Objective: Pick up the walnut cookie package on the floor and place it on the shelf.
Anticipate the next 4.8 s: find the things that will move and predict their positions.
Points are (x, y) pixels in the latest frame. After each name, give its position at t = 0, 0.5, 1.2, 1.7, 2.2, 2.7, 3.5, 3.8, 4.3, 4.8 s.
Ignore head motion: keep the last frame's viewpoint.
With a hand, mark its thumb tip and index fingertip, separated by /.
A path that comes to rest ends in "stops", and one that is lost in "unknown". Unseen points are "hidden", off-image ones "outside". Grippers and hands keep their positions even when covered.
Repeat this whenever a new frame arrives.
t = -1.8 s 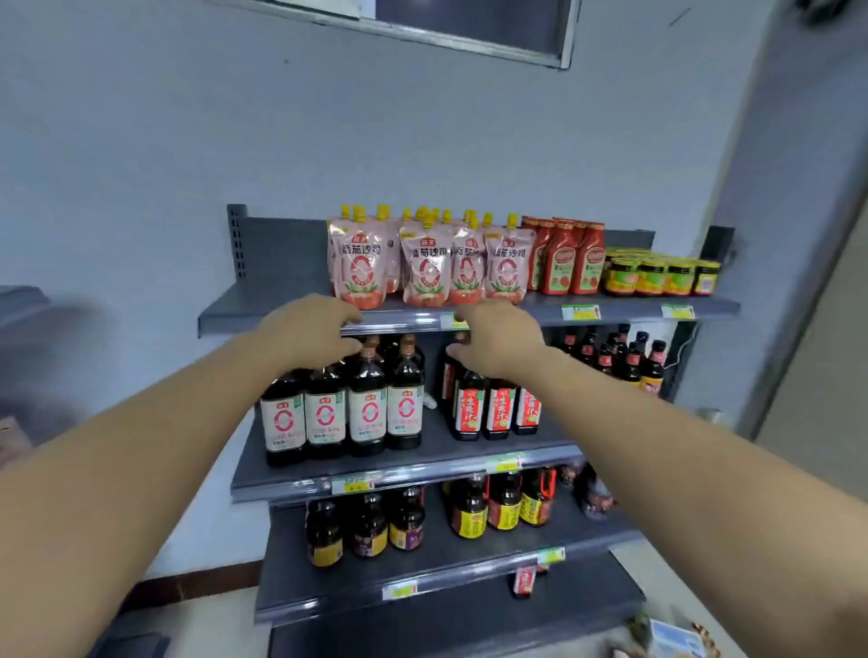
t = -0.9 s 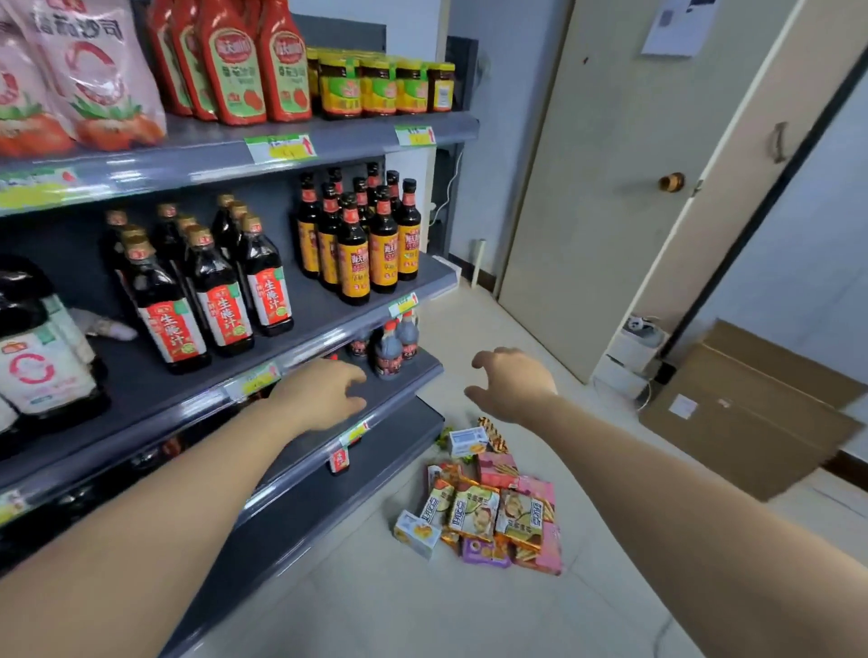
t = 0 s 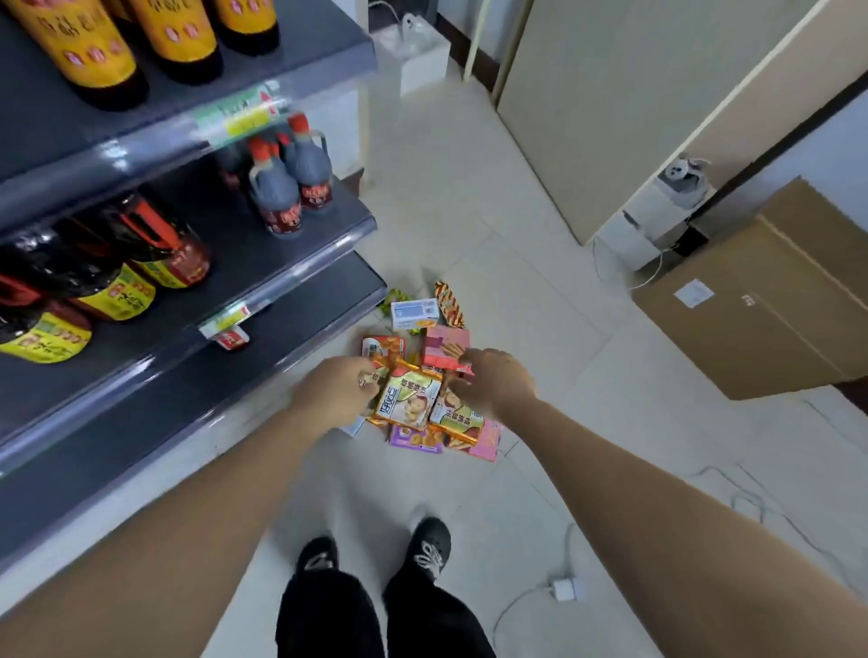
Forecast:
orange-edged walnut cookie package: (408, 395) (408, 395) (404, 396) (396, 386) (340, 345) (174, 401) hidden hidden hidden hidden
left hand: (375, 384)/(373, 374) (393, 383)/(389, 383) (412, 414)/(401, 422) (393, 403)/(383, 392) (326, 371)/(307, 353) (137, 490)/(119, 457) unknown
right hand: (451, 379)/(460, 359) (435, 369)/(440, 363) (422, 382)/(422, 362) (420, 366)/(418, 364) (376, 317)/(367, 321) (228, 339)/(226, 354) unknown

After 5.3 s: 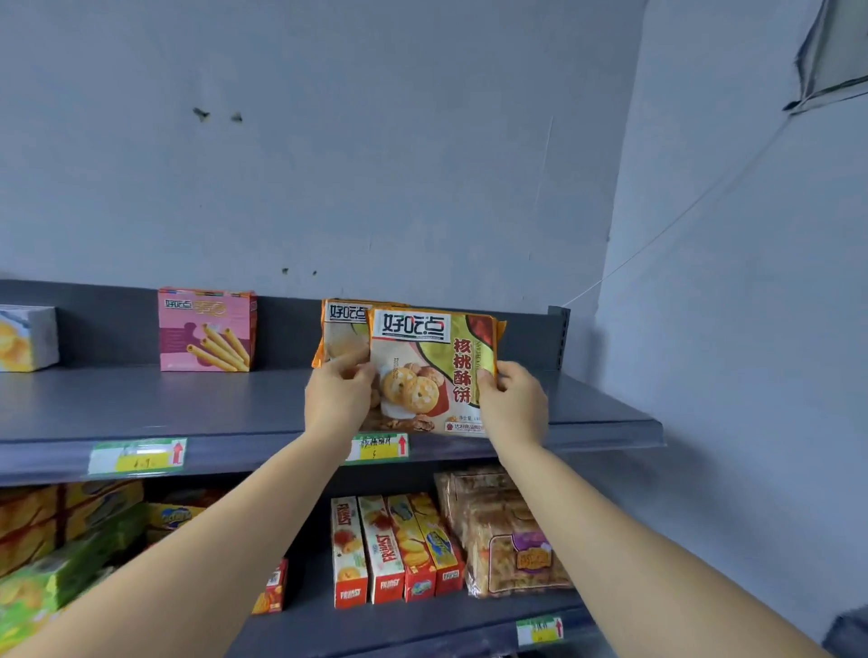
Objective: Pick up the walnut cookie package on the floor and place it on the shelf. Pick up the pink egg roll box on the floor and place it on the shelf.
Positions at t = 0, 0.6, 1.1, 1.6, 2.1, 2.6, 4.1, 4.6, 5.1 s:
orange-edged walnut cookie package: (431, 372) (387, 345) (376, 347) (374, 343) (371, 340) (371, 340) hidden hidden hidden
left hand: (366, 357)/(367, 343) (344, 337)/(350, 334) (342, 345)/(348, 339) (348, 344)/(348, 337) (412, 352)/(407, 344) (498, 436)/(499, 423) unknown
right hand: (485, 365)/(482, 372) (427, 345)/(428, 342) (417, 347)/(415, 344) (406, 354)/(411, 340) (449, 362)/(455, 352) (562, 480)/(583, 463) unknown

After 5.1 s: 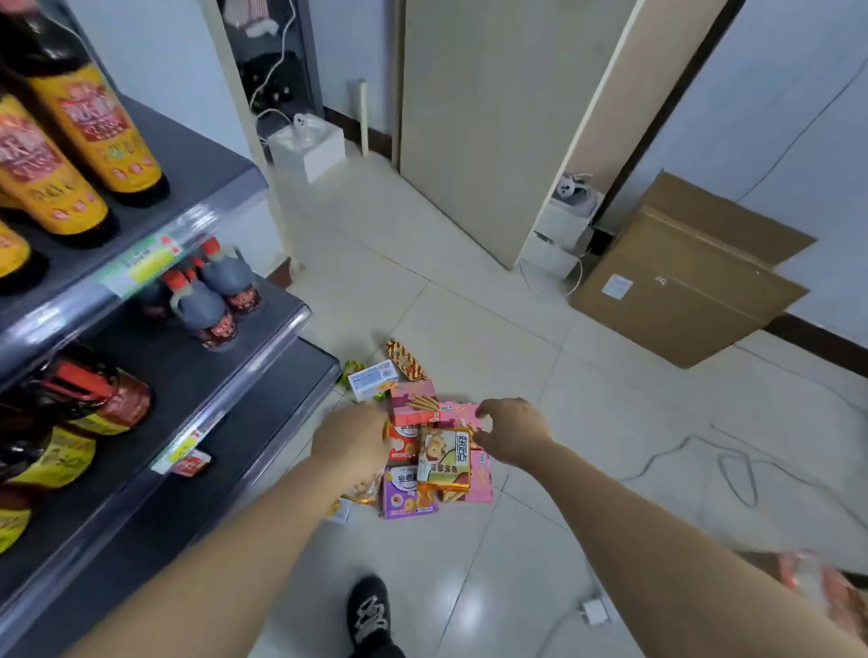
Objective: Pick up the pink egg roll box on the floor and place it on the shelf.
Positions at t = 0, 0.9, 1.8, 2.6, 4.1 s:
pink egg roll box: (414, 402) (414, 402) (419, 376) (290, 325) hidden
left hand: (391, 431)/(388, 427) (413, 400)/(407, 397) (395, 377)/(392, 379) (254, 346)/(245, 339) unknown
right hand: (474, 429)/(477, 411) (439, 394)/(444, 392) (442, 362)/(447, 363) (312, 264)/(306, 262) unknown

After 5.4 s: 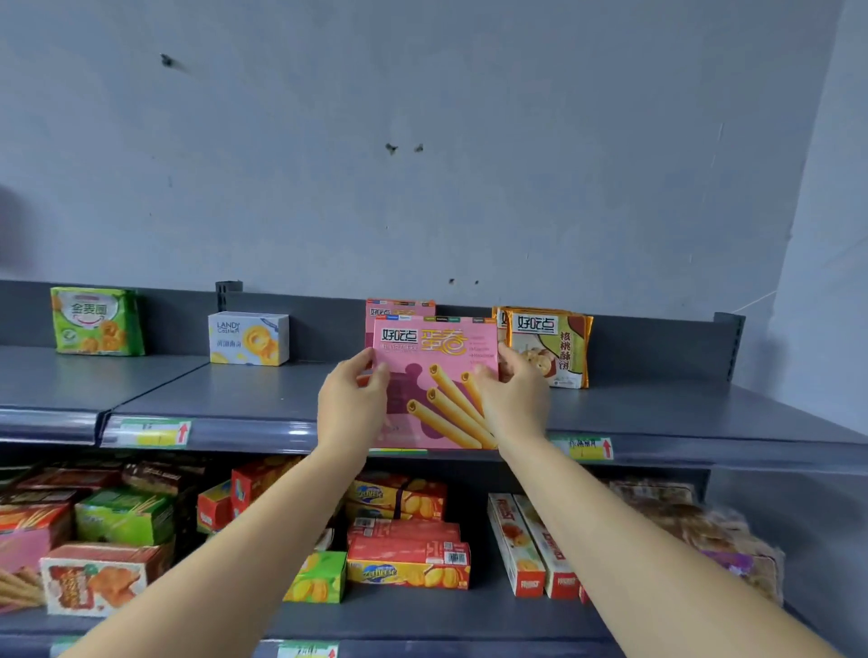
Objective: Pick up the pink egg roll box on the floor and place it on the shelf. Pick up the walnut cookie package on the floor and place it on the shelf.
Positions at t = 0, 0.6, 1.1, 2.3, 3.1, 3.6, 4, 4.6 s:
pink egg roll box: (434, 383) (409, 337) (404, 336) (393, 337) hidden hidden hidden hidden
left hand: (381, 359)/(381, 345) (378, 330)/(389, 329) (377, 327)/(377, 323) (469, 347)/(472, 341) outside unknown
right hand: (475, 360)/(479, 345) (445, 330)/(450, 317) (435, 338)/(447, 324) (505, 360)/(521, 347) unknown

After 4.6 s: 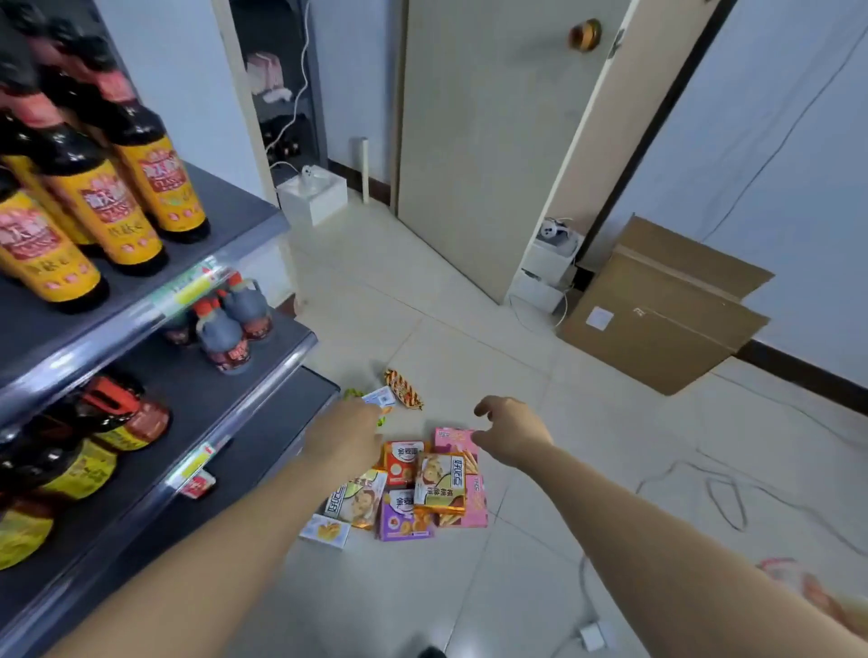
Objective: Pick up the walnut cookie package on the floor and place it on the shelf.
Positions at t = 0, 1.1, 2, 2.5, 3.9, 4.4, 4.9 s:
orange-edged walnut cookie package: (441, 482) (441, 482) (441, 440) (391, 372) hidden hidden hidden
left hand: (382, 428)/(374, 420) (437, 461)/(435, 453) (418, 428)/(416, 433) (359, 380)/(365, 384) unknown
right hand: (477, 431)/(475, 409) (468, 475)/(469, 472) (461, 443)/(473, 438) (422, 353)/(417, 344) unknown

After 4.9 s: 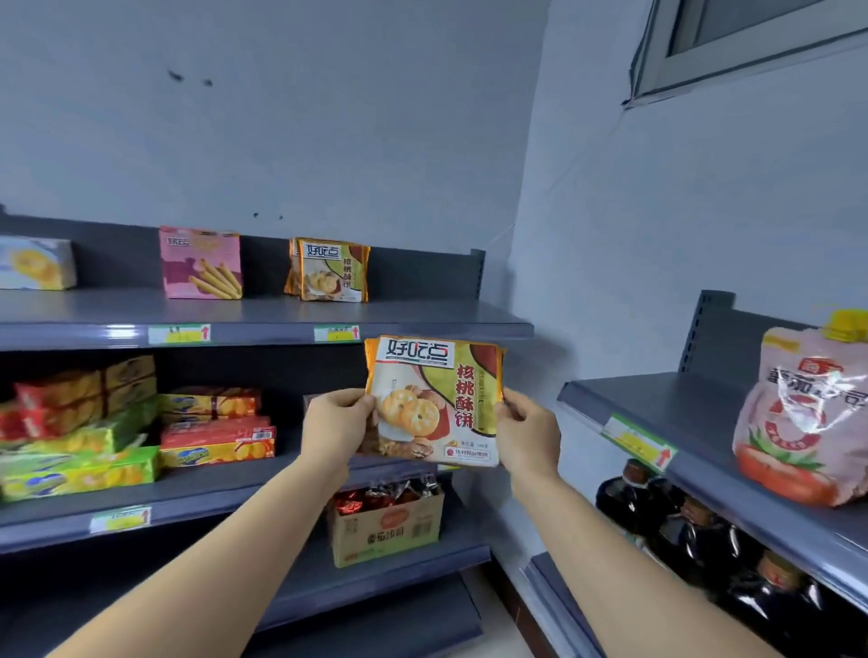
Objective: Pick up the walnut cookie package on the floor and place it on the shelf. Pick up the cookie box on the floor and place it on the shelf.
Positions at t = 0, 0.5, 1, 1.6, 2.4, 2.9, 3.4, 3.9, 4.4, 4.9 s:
orange-edged walnut cookie package: (434, 402) (391, 308) (352, 271) (322, 277) (319, 275) (319, 275) (319, 275) hidden hidden hidden
left hand: (369, 398)/(385, 407) (343, 299)/(349, 300) (317, 270)/(322, 271) (286, 281)/(289, 280) (296, 274)/(282, 263) (356, 298)/(352, 294) (404, 383)/(412, 378) (517, 602)/(530, 585) outside unknown
right hand: (505, 404)/(493, 389) (440, 308)/(432, 301) (392, 270)/(386, 265) (356, 278)/(355, 271) (362, 283)/(368, 271) (404, 307)/(409, 300) (468, 414)/(486, 399) outside unknown

